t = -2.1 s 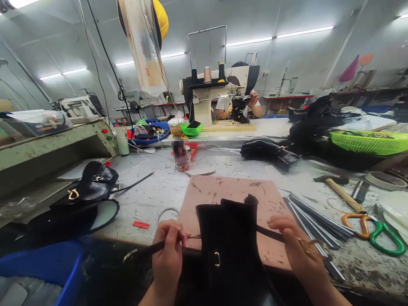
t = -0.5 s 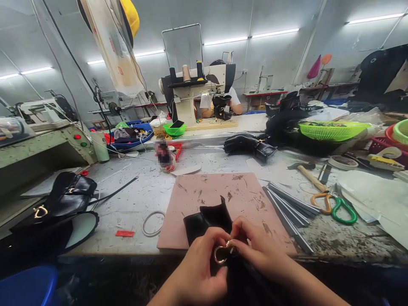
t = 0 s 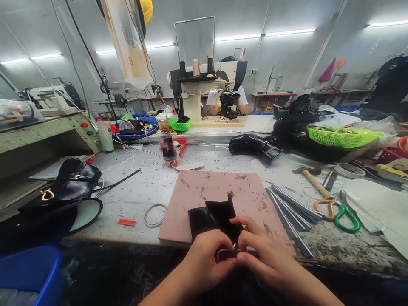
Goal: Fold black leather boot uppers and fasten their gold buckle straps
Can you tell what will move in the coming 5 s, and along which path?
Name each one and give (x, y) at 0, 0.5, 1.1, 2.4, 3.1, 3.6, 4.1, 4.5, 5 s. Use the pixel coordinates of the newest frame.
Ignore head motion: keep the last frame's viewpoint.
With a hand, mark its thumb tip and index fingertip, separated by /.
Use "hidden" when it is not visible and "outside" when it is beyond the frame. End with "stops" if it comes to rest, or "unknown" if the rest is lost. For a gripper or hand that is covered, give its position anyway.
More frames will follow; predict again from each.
black leather boot upper with gold buckle strap: (228, 265) (233, 258) (228, 259) (227, 258) (228, 259) (225, 256) (225, 258) (219, 258) (223, 261)
left hand: (241, 261)/(233, 255) (224, 248)/(224, 238) (222, 243)/(223, 241) (215, 240)/(212, 235) (216, 242)/(221, 240) (214, 246)/(217, 241) (216, 240)/(215, 237) (214, 243)/(226, 231) (210, 238)/(220, 244)
right hand: (236, 254)/(243, 260) (270, 255)/(279, 273) (238, 247)/(222, 254) (232, 249)/(231, 254) (230, 246)/(224, 240) (228, 242)/(218, 237) (229, 237)/(224, 239) (226, 243)/(219, 244) (229, 252)/(223, 251)

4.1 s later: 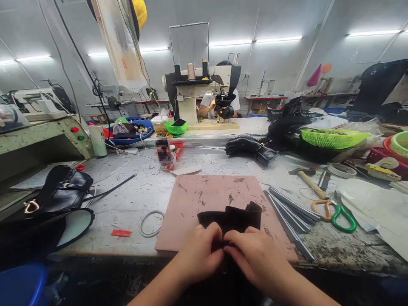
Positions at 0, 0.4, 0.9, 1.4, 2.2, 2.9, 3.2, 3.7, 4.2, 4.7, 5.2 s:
left hand: (218, 249)/(217, 246) (216, 252)/(228, 238) (212, 248)/(222, 253) (207, 242)/(218, 245) (216, 236)/(223, 236) (218, 246)/(228, 249) (223, 245)/(230, 249) (221, 244)/(224, 242) (220, 243)/(223, 241) (214, 243)/(222, 247) (220, 237)/(227, 241)
right hand: (231, 245)/(226, 247) (228, 252)/(222, 254) (232, 263)/(226, 261) (229, 255)/(227, 252) (226, 254)/(231, 250) (227, 250)/(230, 253) (229, 249)/(230, 252) (228, 246)/(230, 249) (228, 244)/(220, 237) (227, 242)/(227, 242) (228, 245)/(229, 239)

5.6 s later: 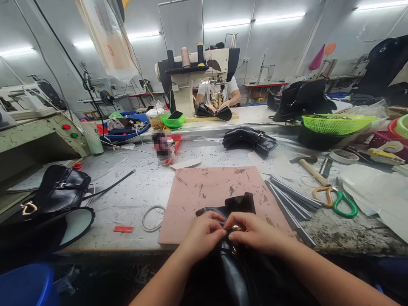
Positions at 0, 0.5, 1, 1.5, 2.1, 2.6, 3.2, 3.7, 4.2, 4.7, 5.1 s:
black leather boot upper with gold buckle strap: (238, 258) (241, 257) (242, 259) (244, 261) (245, 260) (249, 260) (252, 260) (255, 260) (247, 256) (238, 257) (251, 263)
left hand: (224, 231)/(227, 241) (227, 239)/(224, 237) (227, 240)/(222, 238) (233, 239)/(228, 239) (232, 240)/(228, 238) (236, 244)/(229, 242) (236, 244)/(234, 243) (232, 239)/(228, 241) (234, 241)/(232, 241) (239, 244)/(237, 244) (239, 238)/(234, 228)
right hand: (231, 238)/(227, 232) (238, 246)/(224, 230) (232, 236)/(229, 231) (233, 233)/(226, 228) (229, 232)/(230, 230) (236, 235)/(238, 232) (239, 237)/(237, 234) (240, 231)/(241, 231) (256, 254)/(255, 249) (252, 254)/(237, 233) (245, 233)/(247, 239)

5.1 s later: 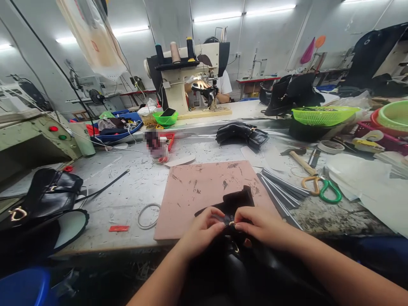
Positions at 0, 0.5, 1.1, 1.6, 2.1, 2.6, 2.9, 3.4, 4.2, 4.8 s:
black leather boot upper with gold buckle strap: (242, 253) (242, 255) (245, 253) (247, 253) (247, 254) (248, 255) (248, 256) (249, 257) stops
left hand: (230, 231)/(226, 222) (231, 238)/(229, 235) (223, 236)/(226, 224) (224, 233)/(228, 225) (226, 233)/(227, 228) (225, 232)/(230, 234) (227, 233)/(230, 234) (230, 233)/(228, 234) (229, 240)/(229, 233) (234, 239)/(232, 234)
right hand: (237, 226)/(239, 232) (235, 224)/(240, 230) (237, 232)/(228, 232) (239, 230)/(229, 229) (241, 236)/(235, 233) (242, 237)/(233, 231) (239, 234)/(235, 232) (234, 231)/(241, 233) (242, 237)/(235, 231) (239, 237)/(242, 233)

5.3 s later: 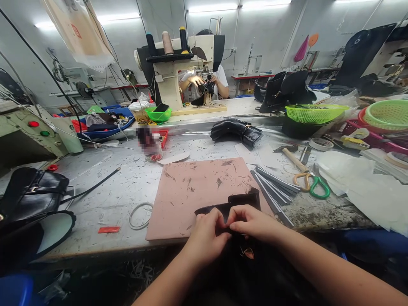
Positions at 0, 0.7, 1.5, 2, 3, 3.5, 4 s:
black leather boot upper with gold buckle strap: (244, 252) (244, 252) (220, 206) (189, 194) (194, 188) (196, 194) (191, 190)
white curved stiffener piece: (174, 157) (174, 157) (174, 157) (174, 157) (174, 157) (200, 154) hidden
left hand: (226, 235)/(221, 230) (227, 234)/(223, 230) (176, 180)/(169, 168) (213, 210)/(209, 194) (213, 203)/(215, 192) (218, 222)/(217, 204) (219, 217)/(219, 198)
right hand: (230, 229)/(232, 226) (234, 232)/(233, 229) (224, 184)/(206, 172) (217, 193)/(208, 176) (180, 153)/(180, 151) (206, 142)/(201, 146) unknown

